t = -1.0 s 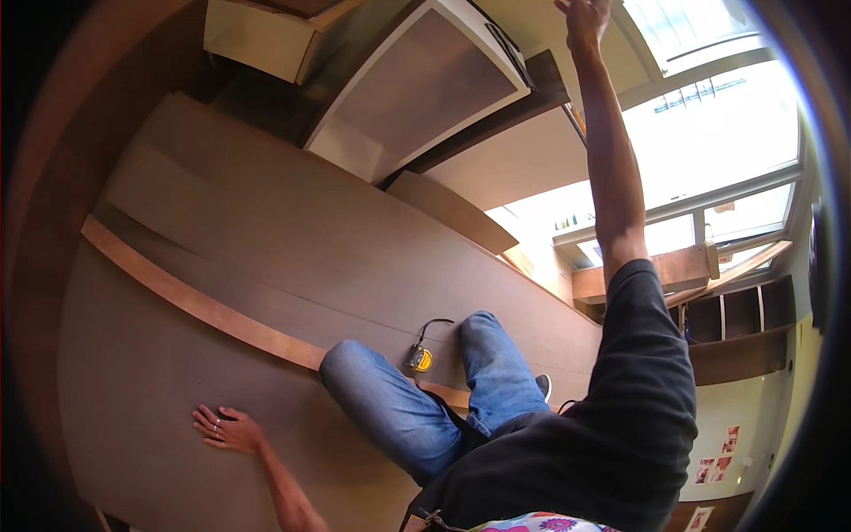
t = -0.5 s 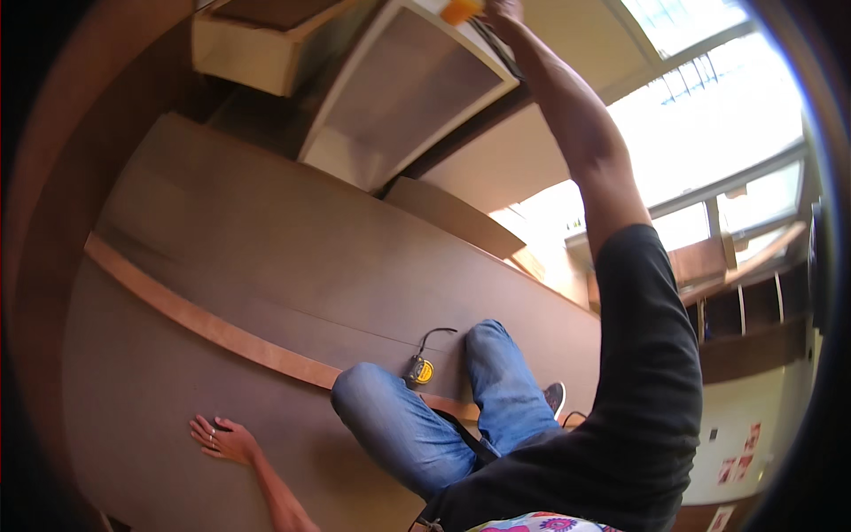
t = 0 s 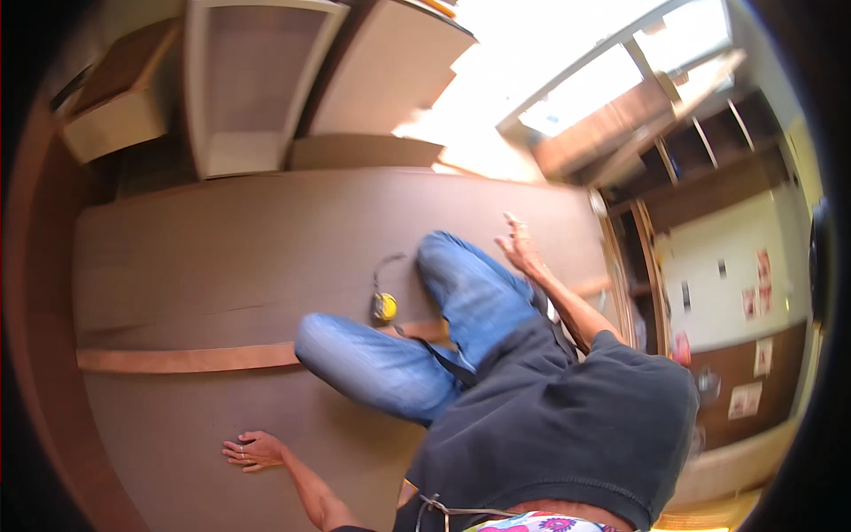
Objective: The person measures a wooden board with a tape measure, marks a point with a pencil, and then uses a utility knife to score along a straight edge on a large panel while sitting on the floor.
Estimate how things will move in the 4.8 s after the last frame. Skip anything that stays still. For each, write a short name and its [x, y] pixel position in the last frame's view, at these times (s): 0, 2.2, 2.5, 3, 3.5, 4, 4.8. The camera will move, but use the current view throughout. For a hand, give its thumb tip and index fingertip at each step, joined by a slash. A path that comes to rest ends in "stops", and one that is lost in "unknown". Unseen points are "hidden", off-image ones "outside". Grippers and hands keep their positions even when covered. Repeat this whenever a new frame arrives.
long narrow wooden strip: [286, 354] [514, 274] [515, 272] [518, 284] [521, 303] [534, 320] [534, 320]
left hand: [239, 436]/[223, 443] [514, 280]/[512, 267] [507, 286]/[512, 268] [514, 301]/[512, 287] [512, 305]/[512, 286] [456, 254]/[452, 238] [457, 200]/[453, 186]
right hand: [497, 238]/[507, 211] [527, 328]/[535, 326] [527, 328]/[534, 326] [529, 330]/[535, 327] [527, 332]/[533, 330] [532, 340]/[538, 336] [554, 247]/[558, 241]

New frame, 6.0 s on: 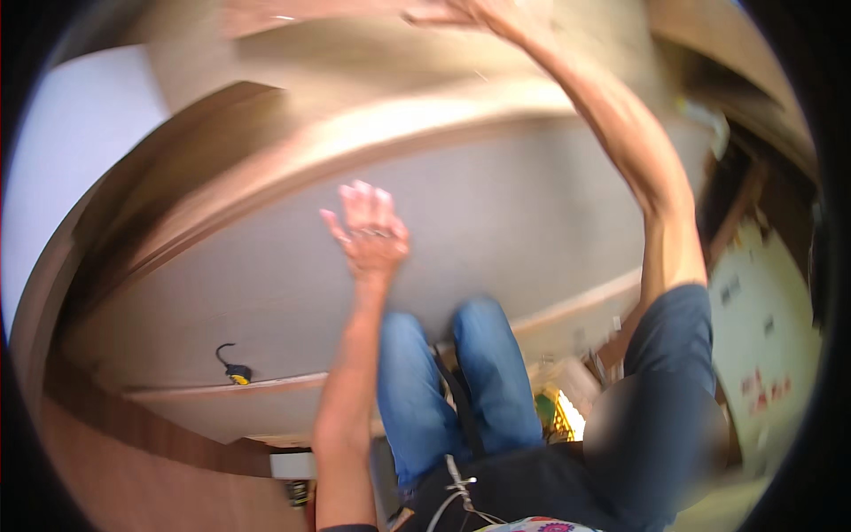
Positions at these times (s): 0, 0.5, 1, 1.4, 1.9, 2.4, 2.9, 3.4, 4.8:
short wide wooden board: [359, 8] [566, 163] [523, 186] [520, 194] [494, 199] [496, 202] [499, 205] [502, 207] [525, 225]
left hand: [389, 217]/[384, 190] [372, 209]/[363, 183] [349, 181]/[334, 155] [504, 140]/[498, 95] [515, 124]/[508, 73] [516, 127]/[508, 76] [521, 132]/[513, 76] [520, 132]/[513, 79] [535, 244]/[562, 214]
right hand: [437, 14]/outside [550, 243]/[597, 221] [510, 259]/[557, 243] [509, 282]/[555, 269] [520, 285]/[531, 278] stops

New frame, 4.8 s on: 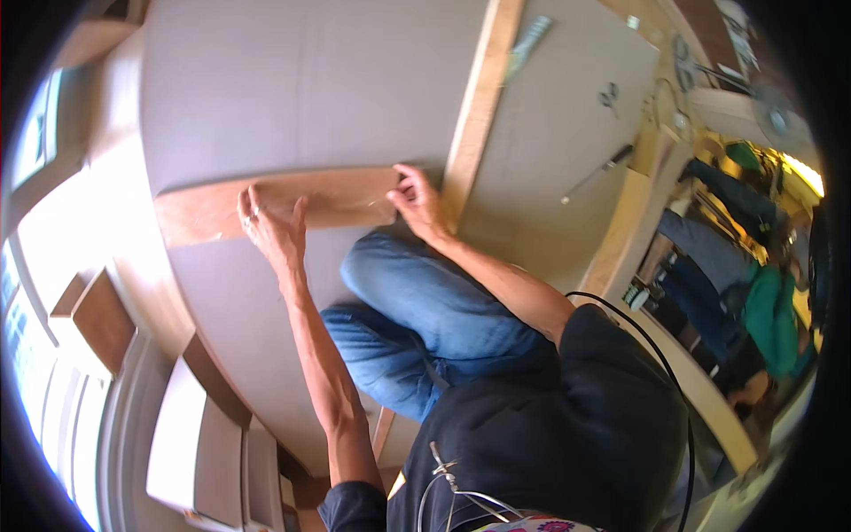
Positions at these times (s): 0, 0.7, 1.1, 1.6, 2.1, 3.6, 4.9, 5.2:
short wide wooden board: [286, 202] [283, 204] [280, 199] [270, 194] [251, 204] [258, 209] stops
knife with gray wrapped handle: [528, 47] [528, 47] [578, 140] [535, 257] [437, 210] [240, 183] [403, 98] [403, 98]
left hand: [301, 200]/[250, 187] [303, 206]/[245, 186] [310, 203]/[247, 182] [308, 192]/[245, 173] [319, 192]/[249, 181] [326, 204]/[254, 186] [237, 211]/[196, 211] [239, 210]/[193, 206]
right hand: [390, 194]/[398, 167] [516, 54]/[509, 45] [565, 147]/[565, 135] [520, 244]/[519, 227] [454, 190]/[454, 169] [256, 179]/[262, 165] [302, 84]/[310, 60] [304, 86]/[310, 63]

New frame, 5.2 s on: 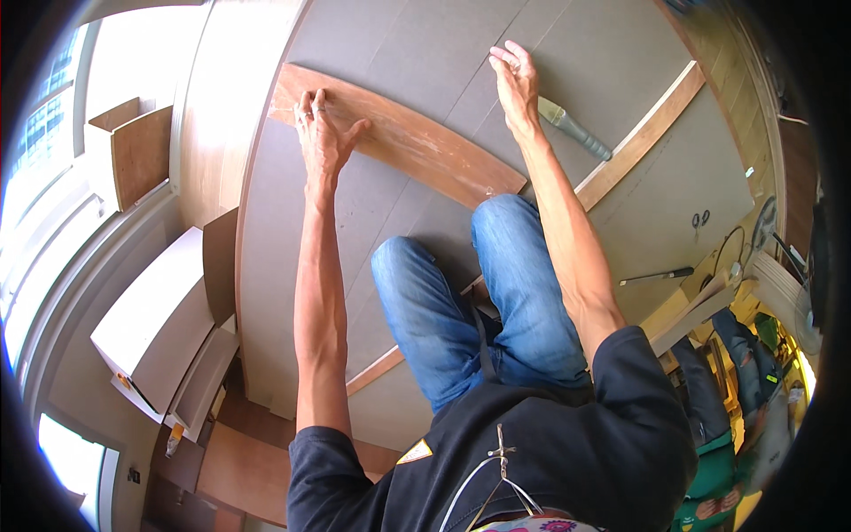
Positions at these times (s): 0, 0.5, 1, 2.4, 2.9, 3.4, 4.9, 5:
knife with gray wrapped handle: [572, 128] [572, 128] [572, 128] [572, 128] [572, 128] [572, 128] [561, 120] [557, 117]
left hand: [364, 123]/[321, 92] [360, 116]/[325, 88] [372, 50]/[368, 37] [340, 120]/[314, 116] [350, 159]/[328, 149] [349, 160]/[330, 149] [425, 156]/[368, 106] [424, 156]/[367, 105]
right hand: [494, 59]/[506, 43] [492, 58]/[504, 44] [487, 60]/[505, 41] [478, 55]/[496, 29] [467, 37]/[467, 7] [469, 38]/[468, 8] [569, 138]/[574, 114] [566, 135]/[573, 116]

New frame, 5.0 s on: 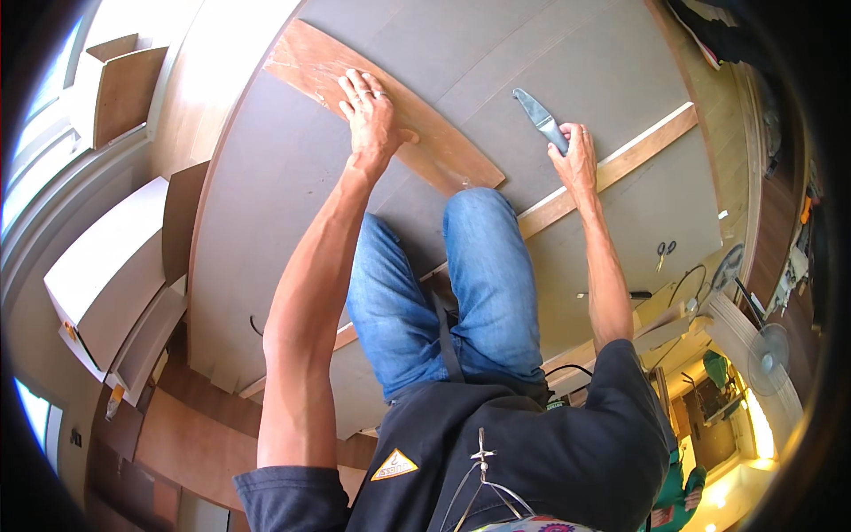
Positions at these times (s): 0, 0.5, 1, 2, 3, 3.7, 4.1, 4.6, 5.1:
knife with gray wrapped handle: [548, 125] [403, 77] [391, 69] [415, 82] [390, 69] [459, 127] [411, 73] [392, 70] [446, 113]
right hand: [552, 143]/[563, 127] [409, 87]/[417, 79] [398, 80]/[404, 72] [420, 95]/[429, 86] [399, 82]/[407, 74] [464, 139]/[472, 131] [416, 84]/[425, 77] [397, 82]/[404, 73] [453, 125]/[460, 118]

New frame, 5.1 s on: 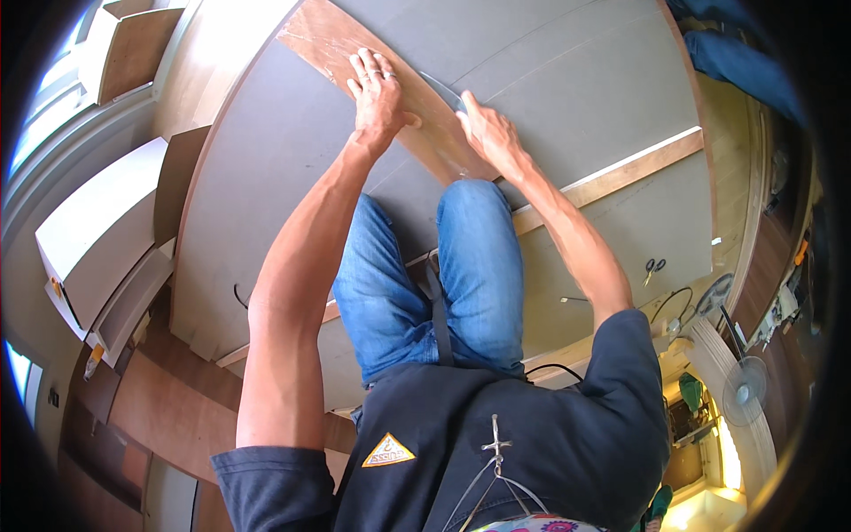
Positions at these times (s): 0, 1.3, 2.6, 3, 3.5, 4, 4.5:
knife with gray wrapped handle: [457, 102] [409, 53] [409, 54] [408, 53] [408, 52] [471, 120] [429, 60]
right hand: [462, 115]/[470, 109] [411, 65]/[420, 59] [414, 68]/[424, 63] [412, 67]/[423, 61] [416, 67]/[424, 61] [474, 134]/[483, 127] [429, 73]/[440, 68]

